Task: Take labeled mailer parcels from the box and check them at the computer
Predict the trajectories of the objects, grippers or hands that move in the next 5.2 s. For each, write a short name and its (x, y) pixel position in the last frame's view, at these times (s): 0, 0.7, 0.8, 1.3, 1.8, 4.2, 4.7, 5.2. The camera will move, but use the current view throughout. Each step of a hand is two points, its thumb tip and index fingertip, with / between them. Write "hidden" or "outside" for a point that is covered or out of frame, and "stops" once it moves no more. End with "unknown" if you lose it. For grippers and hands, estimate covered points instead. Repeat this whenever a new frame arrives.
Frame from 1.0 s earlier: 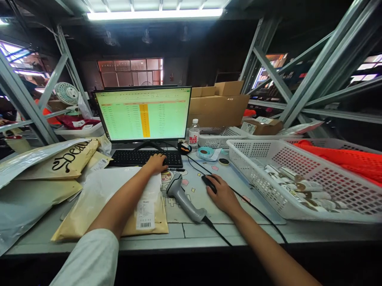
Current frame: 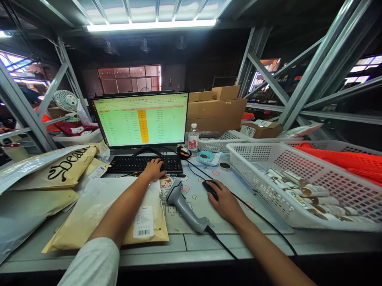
white and yellow mailer parcel: (110, 213) (110, 213) (110, 213) (110, 213) (106, 232) hidden hidden hidden
white and yellow beauty mailer parcel: (33, 164) (33, 164) (33, 164) (33, 164) (33, 164) (38, 148) (115, 155) hidden
left hand: (166, 172)/(164, 163) (173, 174)/(169, 164) (174, 174)/(169, 164) (171, 164)/(168, 156) (113, 197)/(107, 185) outside (31, 137)/(34, 134) unknown

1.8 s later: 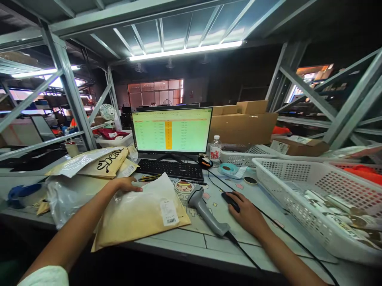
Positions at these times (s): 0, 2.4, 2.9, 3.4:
white and yellow beauty mailer parcel: (79, 162) (92, 146) (145, 157) hidden
left hand: (142, 191)/(136, 182) (69, 153)/(71, 148) (103, 137)/(102, 135) unknown

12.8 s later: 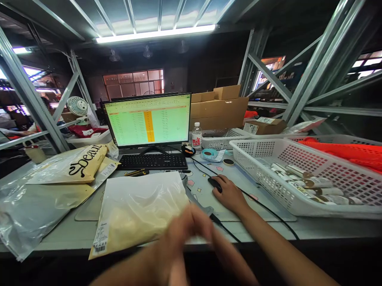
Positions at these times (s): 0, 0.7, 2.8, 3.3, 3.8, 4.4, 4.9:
white and yellow beauty mailer parcel: (69, 166) (69, 166) (69, 166) (69, 166) (72, 163) (99, 219) (106, 214)
left hand: (208, 277)/(221, 244) (185, 170)/(181, 162) unknown

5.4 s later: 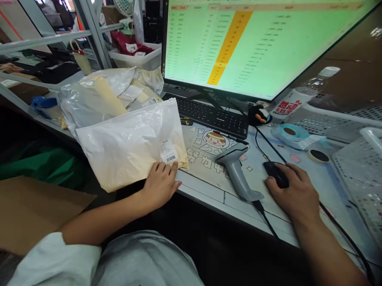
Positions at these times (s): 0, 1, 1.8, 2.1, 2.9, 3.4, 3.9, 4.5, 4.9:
white and yellow beauty mailer parcel: (134, 145) (138, 139) (137, 145) (135, 146) (136, 147) (136, 146) (140, 138) stops
left hand: (177, 180)/(176, 162) (175, 184)/(177, 167) (175, 182)/(179, 168) (176, 180)/(181, 168) (174, 170)/(179, 167) (172, 169)/(180, 166) (175, 173)/(179, 167) stops
right hand: (269, 173)/(274, 163) (268, 173)/(274, 163) (272, 174)/(276, 163) (278, 172)/(276, 162) (278, 172)/(278, 160) (276, 172)/(276, 161) (271, 170)/(275, 162) stops

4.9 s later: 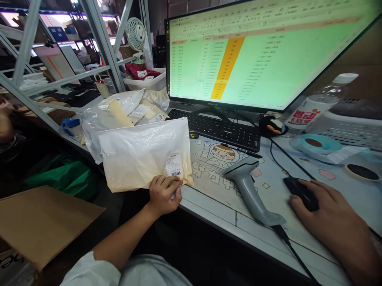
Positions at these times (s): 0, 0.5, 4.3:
left hand: (179, 187)/(183, 182) (179, 187)/(184, 182) (195, 182)/(196, 179)
right hand: (292, 189)/(299, 180) (295, 188)/(300, 180) (308, 194)/(306, 179)

